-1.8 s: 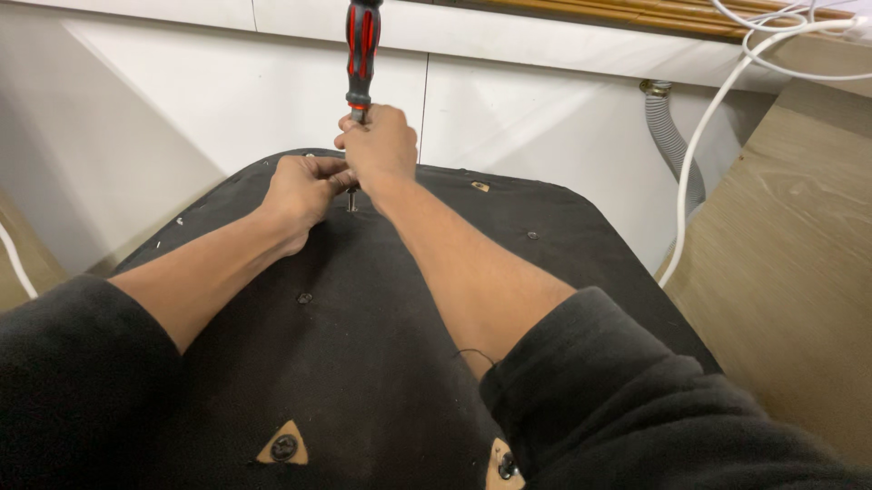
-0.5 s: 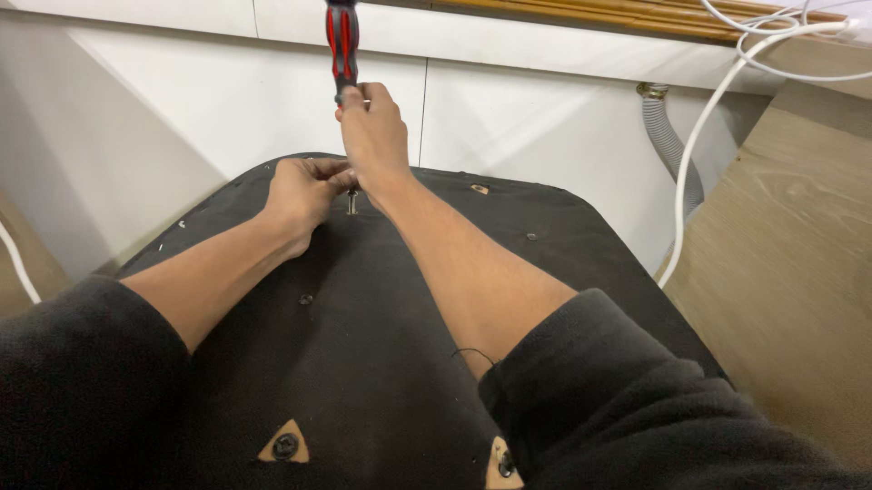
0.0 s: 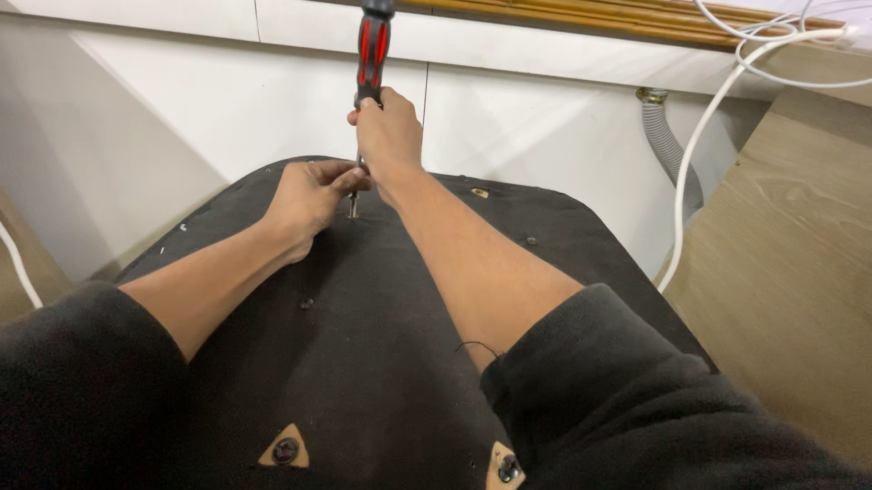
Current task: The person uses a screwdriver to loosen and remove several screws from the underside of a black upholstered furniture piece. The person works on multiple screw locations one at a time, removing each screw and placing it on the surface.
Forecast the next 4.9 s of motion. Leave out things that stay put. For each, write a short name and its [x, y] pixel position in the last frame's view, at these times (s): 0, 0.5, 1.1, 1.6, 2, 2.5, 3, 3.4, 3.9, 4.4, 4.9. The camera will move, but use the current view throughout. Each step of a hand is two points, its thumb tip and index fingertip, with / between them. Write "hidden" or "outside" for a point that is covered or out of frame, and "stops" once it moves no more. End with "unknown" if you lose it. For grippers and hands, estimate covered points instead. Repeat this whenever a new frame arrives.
red and black screwdriver: [368, 97] [364, 88] [359, 90] [354, 87] [361, 88] [357, 88] [346, 88] [349, 123] [324, 129] [320, 133] [334, 136]
long silver screw: [353, 207] [353, 202] [354, 204] [353, 202] [353, 203] [356, 201] [358, 202] [361, 211] [362, 210] [362, 247] [362, 247]
left hand: [363, 173]/[371, 174] [360, 172]/[368, 173] [361, 178]/[357, 178] [359, 167]/[364, 171] [362, 165]/[367, 168] [361, 172]/[362, 173] [362, 174]/[357, 173] [369, 182]/[376, 181] [347, 171]/[351, 178] [342, 167]/[349, 168] [343, 167]/[354, 168]
right hand: [368, 102]/[356, 108] [356, 83]/[350, 98] [337, 94]/[349, 112] [338, 87]/[343, 114] [352, 94]/[348, 99] [351, 100]/[354, 105] [335, 90]/[350, 94] [362, 126]/[340, 134] [360, 217]/[358, 207] [357, 215]/[367, 222] [352, 227]/[351, 222]

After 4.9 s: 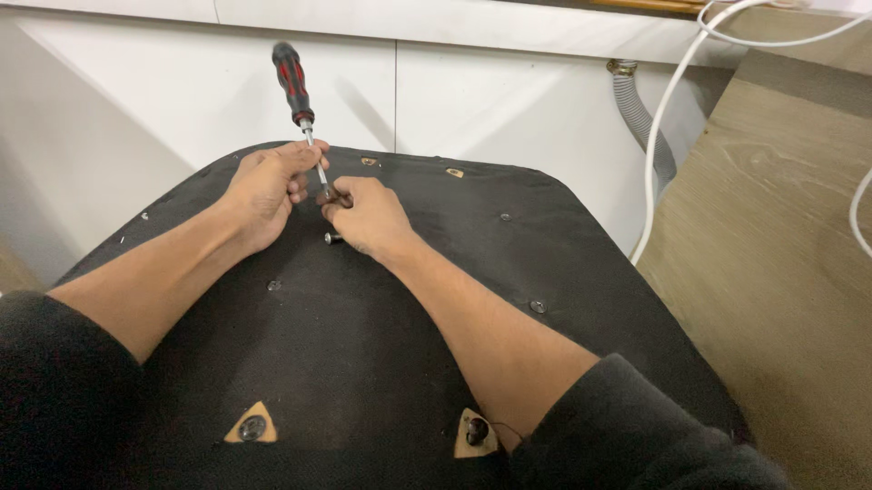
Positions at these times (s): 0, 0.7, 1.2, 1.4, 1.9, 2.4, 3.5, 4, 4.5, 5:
red and black screwdriver: [304, 120] [331, 135] [348, 136] [345, 135] [302, 143] [277, 134] [290, 135] stops
left hand: [315, 153]/[327, 153] [329, 149]/[333, 164] [326, 155]/[339, 166] [330, 151]/[344, 163] [310, 156]/[322, 158] [281, 158]/[290, 158] [290, 156]/[299, 162] stops
right hand: [328, 214]/[328, 209] [316, 177]/[317, 177] [305, 186]/[306, 181] [313, 180]/[311, 177] [345, 168]/[339, 174] [321, 179]/[322, 179] [316, 189]/[327, 175] [310, 187]/[322, 171] [325, 185]/[319, 179] [321, 182]/[313, 172]

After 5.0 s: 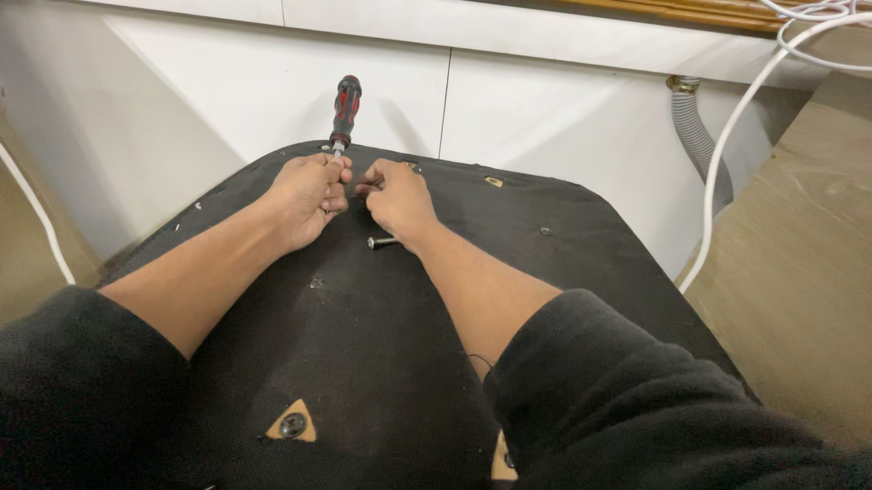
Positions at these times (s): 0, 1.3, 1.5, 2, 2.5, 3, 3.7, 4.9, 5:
red and black screwdriver: [339, 139] [335, 131] [335, 117] [336, 116] [404, 115] [401, 105] [375, 98] stops
left hand: [341, 160]/[346, 165] [336, 151]/[343, 161] [336, 145]/[350, 157] [358, 149]/[376, 156] [350, 176]/[364, 176] [355, 188]/[368, 172] [364, 186]/[362, 180] [365, 170]/[379, 169] [366, 174]/[376, 169]
right hand: [365, 188]/[358, 178] [362, 179]/[373, 176] [346, 167]/[345, 176] [358, 168]/[344, 171] [376, 160]/[366, 162] [373, 151]/[366, 153] [359, 156]/[361, 158] [358, 127]/[361, 135] [357, 132]/[367, 140]

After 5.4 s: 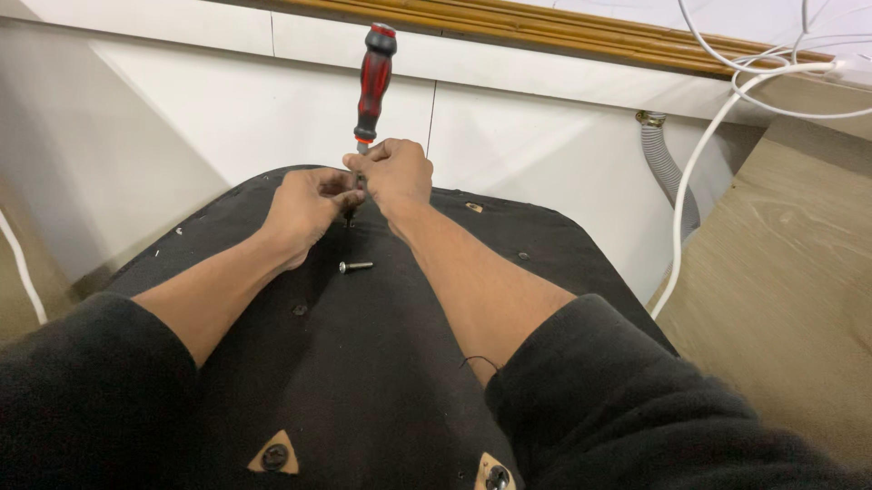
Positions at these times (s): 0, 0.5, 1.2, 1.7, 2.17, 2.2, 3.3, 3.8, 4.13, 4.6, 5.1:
red and black screwdriver: [365, 131] [357, 131] [357, 130] [358, 131] [356, 131] [359, 131] [361, 135] [344, 132] [363, 134] [357, 129] [348, 128]
right hand: [350, 161]/[362, 171] [341, 161]/[354, 169] [349, 162]/[356, 168] [349, 162]/[357, 170] [350, 165]/[358, 166] [350, 166]/[358, 167] [348, 164]/[362, 166] [345, 159]/[348, 167] [340, 156]/[353, 167] [340, 136]/[365, 129] [348, 131]/[344, 148]

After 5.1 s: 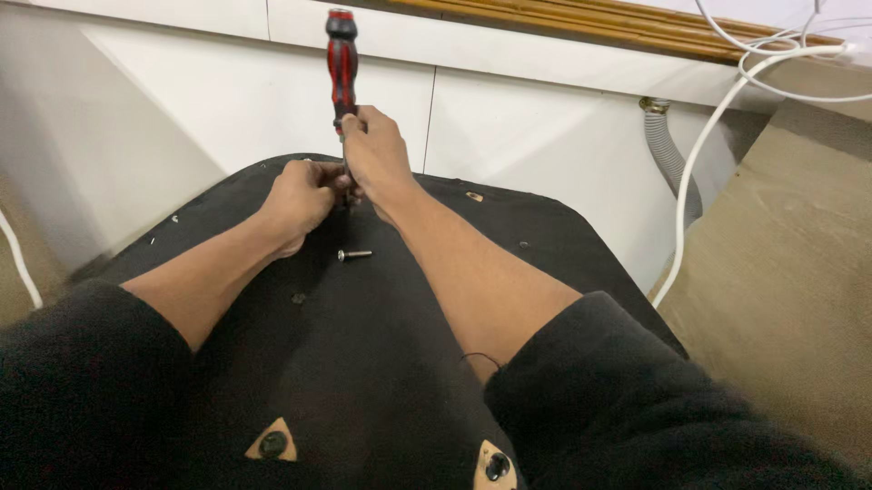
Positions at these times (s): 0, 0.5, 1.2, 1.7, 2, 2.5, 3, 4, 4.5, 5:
left hand: [348, 178]/[358, 181] [352, 187]/[350, 193] [349, 193]/[358, 185] [343, 198]/[354, 193] [339, 191]/[344, 175] [344, 193]/[351, 178] [343, 191]/[352, 175] [342, 191]/[360, 195] [343, 192]/[354, 200] [337, 196]/[346, 191]
right hand: [345, 118]/[341, 136] [329, 123]/[356, 128] [329, 122]/[337, 119] [344, 126]/[343, 124] [331, 127]/[336, 130] [339, 128]/[351, 129] [349, 127]/[356, 133] [337, 118]/[334, 113] [336, 111]/[329, 107] [345, 125]/[346, 126]

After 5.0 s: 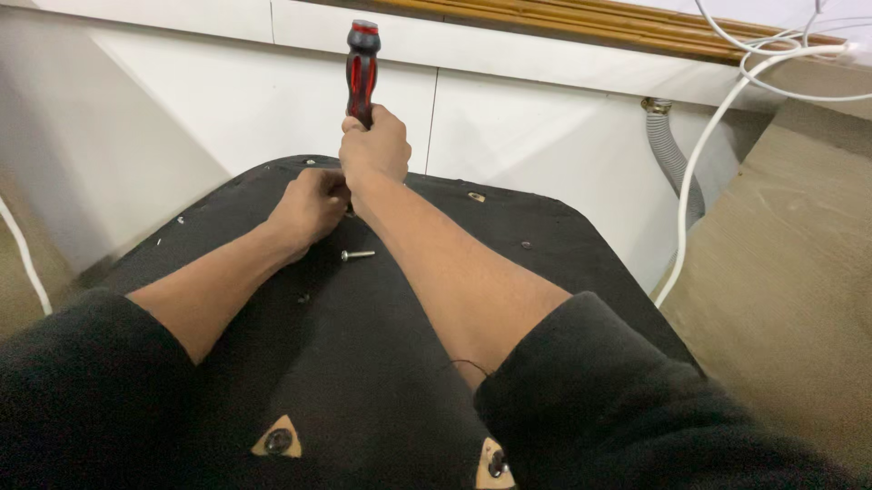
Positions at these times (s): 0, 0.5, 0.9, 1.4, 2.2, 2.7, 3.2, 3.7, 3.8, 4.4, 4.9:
red and black screwdriver: [358, 120] [389, 111] [482, 158] [509, 221] [625, 261] [589, 257] [605, 225] [553, 218] [540, 211] [543, 193] [544, 184]
long silver screw: [358, 255] [358, 255] [358, 255] [359, 242] [360, 222] [371, 200] [417, 213] hidden hidden hidden hidden
left hand: [340, 196]/[349, 190] [354, 186]/[361, 190] [376, 180]/[388, 187] [377, 264]/[366, 244] [358, 218]/[364, 223] [375, 198]/[376, 205] [416, 202]/[426, 215] [406, 213]/[431, 214] [412, 216]/[435, 221] [437, 216]/[450, 217] [433, 224]/[460, 218]
right hand: [348, 124]/[349, 126] [378, 108]/[371, 118] [487, 141]/[469, 153] [522, 204]/[506, 215] [613, 240]/[605, 260] [575, 242]/[581, 258] [603, 200]/[588, 223] [548, 204]/[538, 215] [538, 201]/[527, 210] [539, 194]/[524, 202] [535, 191]/[520, 194]

